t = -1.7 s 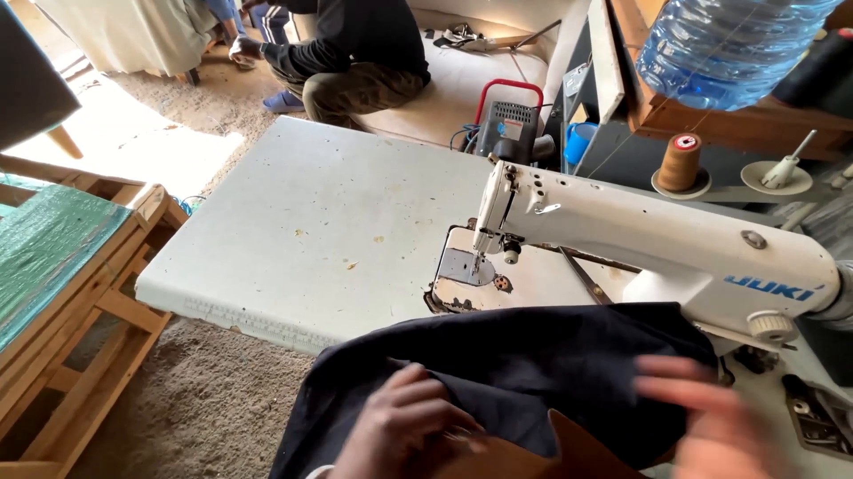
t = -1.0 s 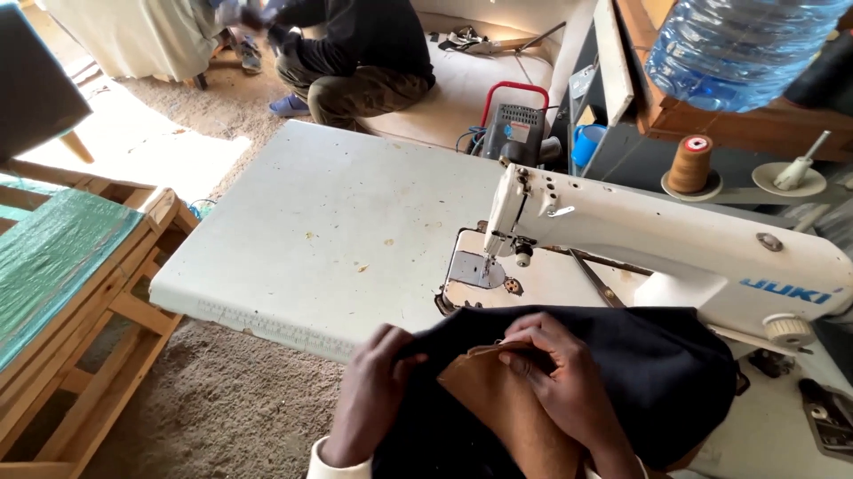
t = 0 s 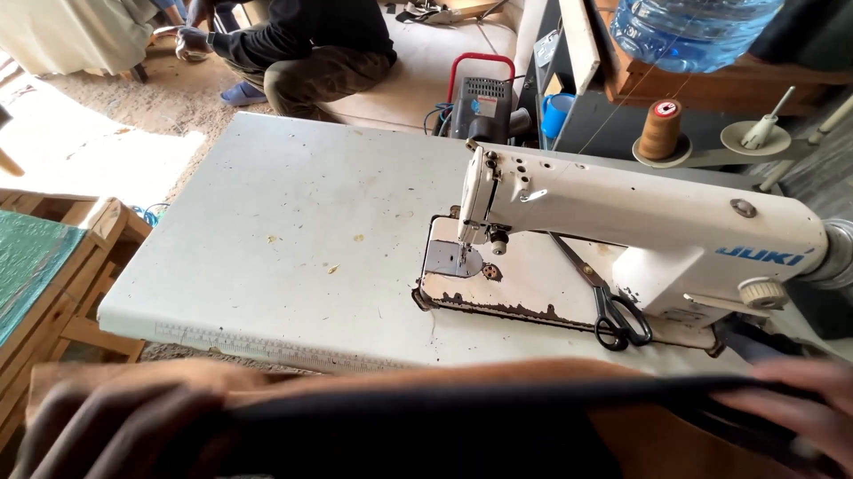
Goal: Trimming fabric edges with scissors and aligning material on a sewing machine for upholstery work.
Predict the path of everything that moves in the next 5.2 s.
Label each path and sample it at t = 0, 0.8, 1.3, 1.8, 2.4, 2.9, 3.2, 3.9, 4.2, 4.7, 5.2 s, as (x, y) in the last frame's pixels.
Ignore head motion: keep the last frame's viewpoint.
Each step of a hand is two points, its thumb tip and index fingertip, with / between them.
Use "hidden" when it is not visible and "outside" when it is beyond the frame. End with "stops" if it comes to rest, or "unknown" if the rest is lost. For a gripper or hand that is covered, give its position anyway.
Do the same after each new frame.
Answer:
black and brown upholstery fabric: (453, 423) (537, 408) (527, 421) (526, 406) (526, 427) (538, 417) (544, 413) (539, 425) (531, 426) stops
left hand: (240, 418)/(231, 384) (513, 466)/(516, 446) (423, 354)/(413, 324) (461, 369)/(446, 369) (434, 386)/(426, 372) (470, 358)/(459, 331) (510, 342)/(497, 346) (514, 389)/(519, 365) (500, 374)/(513, 367) (511, 381)/(519, 372) (518, 375)/(518, 373)

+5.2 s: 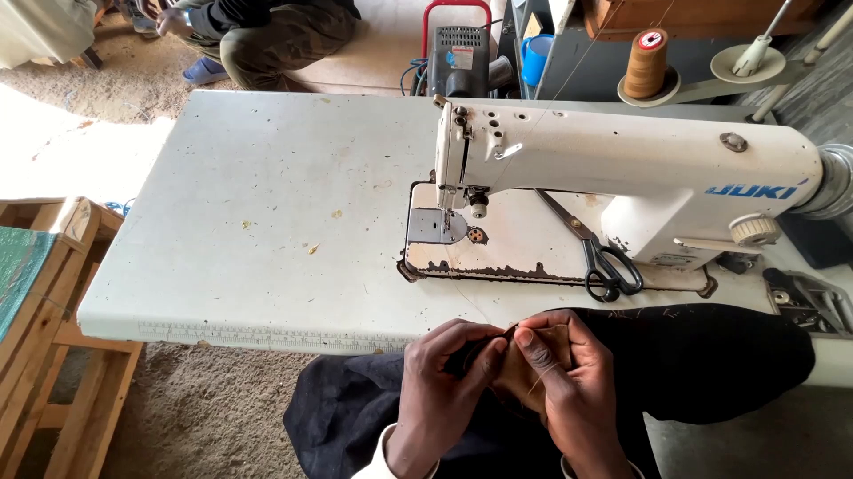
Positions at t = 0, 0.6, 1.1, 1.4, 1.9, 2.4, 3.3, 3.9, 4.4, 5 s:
black and brown upholstery fabric: (520, 390) (520, 391) (520, 393) (521, 393) (522, 394) (525, 395) (535, 381) (543, 390) (547, 383) (540, 395)
left hand: (503, 341)/(504, 338) (498, 341)/(501, 342) (492, 346)/(494, 342) (494, 346)/(491, 351) (498, 351)/(501, 349) (488, 352)/(499, 346) (493, 342)/(500, 333) (496, 344)/(500, 344) (494, 343)/(491, 345) (486, 337)/(491, 334)
right hand: (522, 335)/(522, 333) (509, 344)/(510, 347) (511, 344)/(501, 348) (509, 346)/(509, 354) (516, 354)/(526, 341) (519, 352)/(522, 341) (540, 341)/(536, 338) (544, 345)/(536, 343) (542, 336)/(536, 337) (541, 339)/(538, 334)

